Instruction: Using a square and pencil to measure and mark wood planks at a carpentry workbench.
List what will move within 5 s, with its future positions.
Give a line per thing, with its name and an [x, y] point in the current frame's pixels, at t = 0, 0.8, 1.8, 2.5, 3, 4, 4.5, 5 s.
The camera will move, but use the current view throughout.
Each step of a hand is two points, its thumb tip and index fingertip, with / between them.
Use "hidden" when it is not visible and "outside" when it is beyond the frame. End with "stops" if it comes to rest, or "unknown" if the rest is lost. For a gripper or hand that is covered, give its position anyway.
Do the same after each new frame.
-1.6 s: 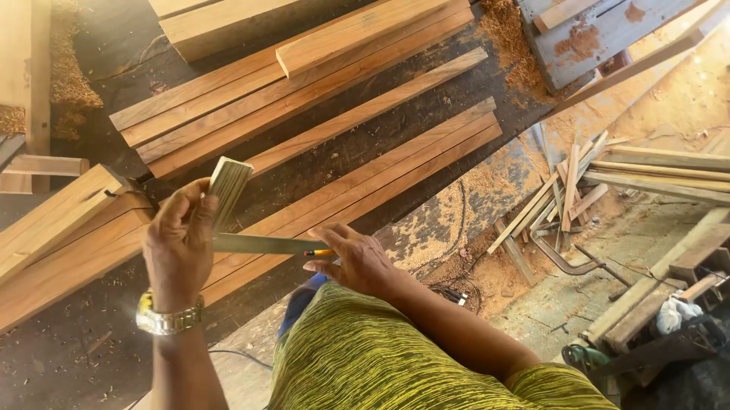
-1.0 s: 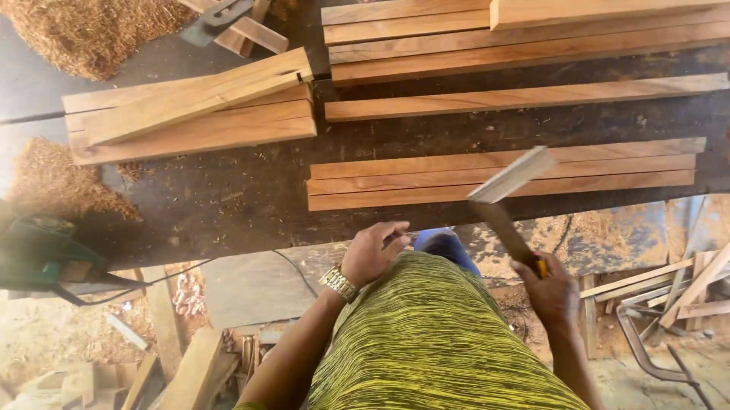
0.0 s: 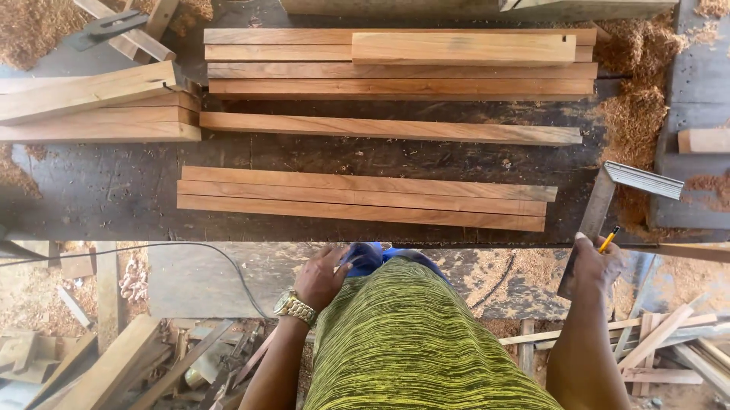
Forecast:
metal try square: [600, 203] [593, 216] [608, 182] stops
yellow pencil: [608, 240] [587, 249] [574, 226] [565, 213] [565, 220] [574, 193] [587, 176] [574, 206]
long wood plank with grey end: [367, 183] [367, 183] [358, 191] [339, 193] [342, 198] [359, 195] [361, 167] [405, 166]
pair of reddish wood planks: [362, 205] [362, 205] [350, 207] [333, 201] [334, 206] [346, 194] stops
left hand: [351, 264]/[350, 246] [210, 204]/[205, 194] [189, 187]/[181, 183] [179, 192]/[178, 188] [181, 202]/[181, 200] [198, 165]/[193, 165] [195, 154]/[171, 134] [203, 145]/[188, 138]
right hand: [580, 235]/[594, 237] [582, 230]/[578, 230] [562, 211]/[561, 216] [547, 214]/[547, 210] [549, 223]/[549, 219] [559, 196]/[558, 193] [578, 164]/[577, 159] [588, 169]/[579, 168]

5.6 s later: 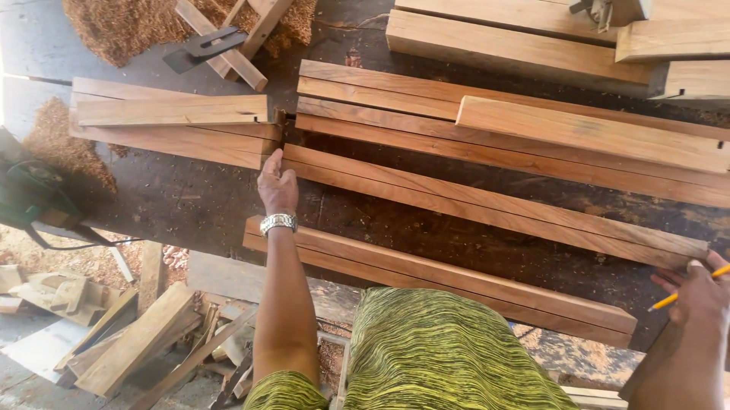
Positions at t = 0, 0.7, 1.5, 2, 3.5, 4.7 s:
metal try square: [652, 359] [652, 359] [652, 359] [714, 295] [685, 308] [677, 305]
yellow pencil: [682, 293] [691, 279] [694, 283] [722, 320] [678, 376] [660, 357]
long wood plank with grey end: [488, 213] [465, 210] [457, 210] [469, 208] [486, 231] [464, 230]
long wood plank with grey end: [493, 196] [486, 193] [482, 195] [517, 199] [512, 224] [467, 216]
short pale plank with mortise: [595, 134] [595, 134] [595, 134] [595, 134] [595, 134] [576, 147]
left hand: [289, 172]/[279, 150] [364, 206]/[366, 150] [382, 200]/[398, 163] [477, 227]/[509, 182] [496, 251]/[525, 217] [529, 161]/[549, 124]
right hand: [696, 264]/[703, 249] [698, 256]/[709, 247] [698, 260]/[706, 251] [694, 313]/[703, 311] [643, 356]/[659, 367] [628, 350]/[646, 359]

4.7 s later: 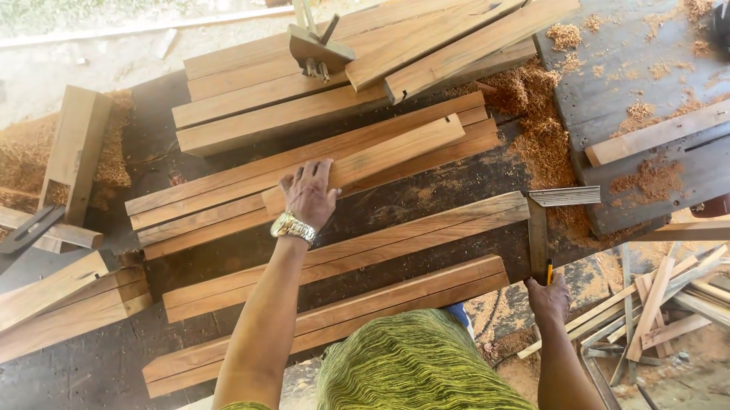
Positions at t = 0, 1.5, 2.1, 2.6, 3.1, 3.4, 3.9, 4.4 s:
metal try square: [538, 225] [527, 232] [500, 231] stops
yellow pencil: [550, 273] [554, 293] [529, 285] [532, 289] [530, 286] [530, 286] [587, 271] [550, 238]
short pale plank with mortise: [365, 163] [399, 72] stops
left hand: [337, 191]/[330, 159] [469, 222]/[475, 182] [461, 212]/[486, 199] [475, 242]/[486, 200] stops
right hand: [527, 282]/[544, 281] [541, 291]/[530, 282] [520, 290]/[523, 284] [526, 290]/[525, 276] [525, 288]/[525, 271] [525, 288]/[524, 271] [578, 256]/[565, 256] [546, 239]/[547, 225]

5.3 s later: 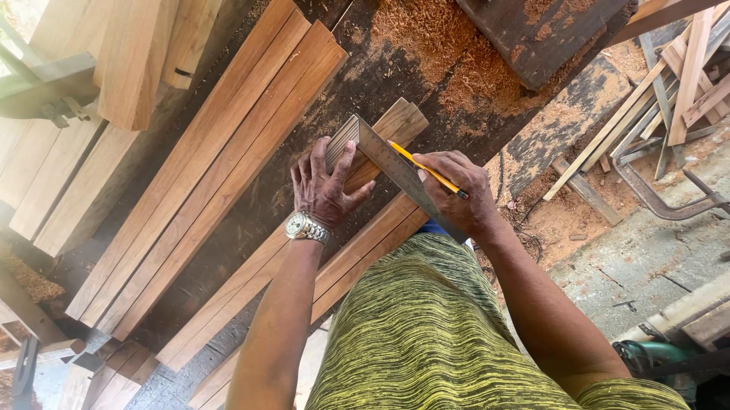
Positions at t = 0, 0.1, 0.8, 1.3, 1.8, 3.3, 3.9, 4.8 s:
yellow pencil: [427, 169] [426, 168] [426, 166] [410, 151] [427, 161] [438, 161] [434, 162] [432, 162]
right hand: [423, 173]/[415, 155] [423, 173]/[415, 155] [421, 169]/[415, 154] [406, 155]/[400, 139] [422, 163]/[415, 150] [434, 166]/[426, 148] [430, 167]/[422, 149] [429, 168]/[419, 149]

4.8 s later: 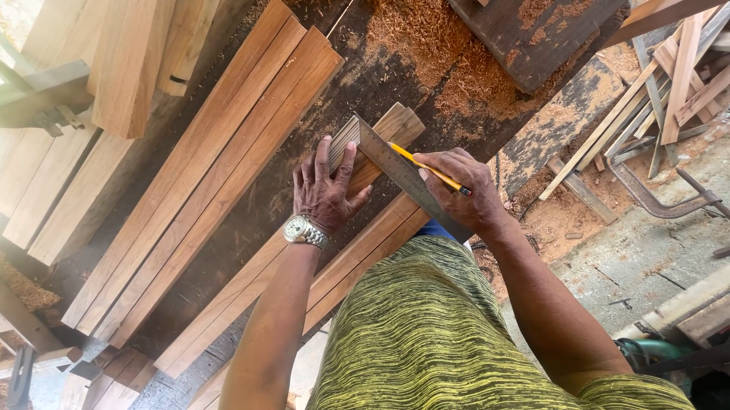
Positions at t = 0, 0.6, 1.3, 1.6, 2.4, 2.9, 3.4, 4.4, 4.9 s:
metal try square: [390, 164] [389, 165] [390, 165] [390, 164] [397, 161] [403, 153] stops
yellow pencil: [429, 167] [424, 165] [426, 165] [412, 154] [462, 155] [462, 154] [452, 156] [432, 143] [444, 154]
left hand: [367, 191]/[352, 143] [368, 191]/[353, 145] [369, 190]/[353, 145] [368, 191]/[352, 145] [373, 187]/[357, 138] [381, 177]/[364, 131] stops
right hand: [426, 173]/[416, 154] [423, 171]/[414, 153] [422, 167]/[414, 153] [409, 160]/[401, 142] [457, 157]/[452, 145] [456, 158]/[452, 142] [447, 160]/[441, 142] [428, 145]/[421, 131] [438, 156]/[434, 142]

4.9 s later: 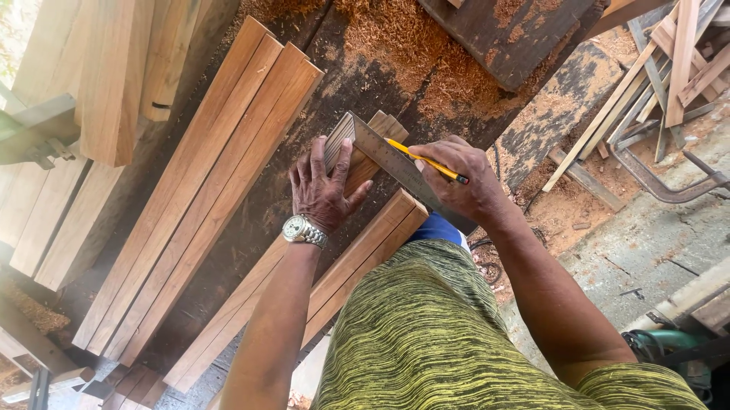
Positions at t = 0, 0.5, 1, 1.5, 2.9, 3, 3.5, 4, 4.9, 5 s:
yellow pencil: [425, 161] [446, 154] [436, 155] [436, 152] [435, 152] [435, 152] [425, 148] [432, 135] [425, 143] [428, 148]
right hand: [419, 164]/[414, 150] [440, 157]/[433, 140] [433, 161]/[424, 141] [433, 159]/[425, 138] [430, 156]/[423, 140] [429, 157]/[423, 140] [418, 153]/[411, 136] [426, 139]/[420, 122] [418, 150]/[411, 135] [421, 153]/[414, 138]

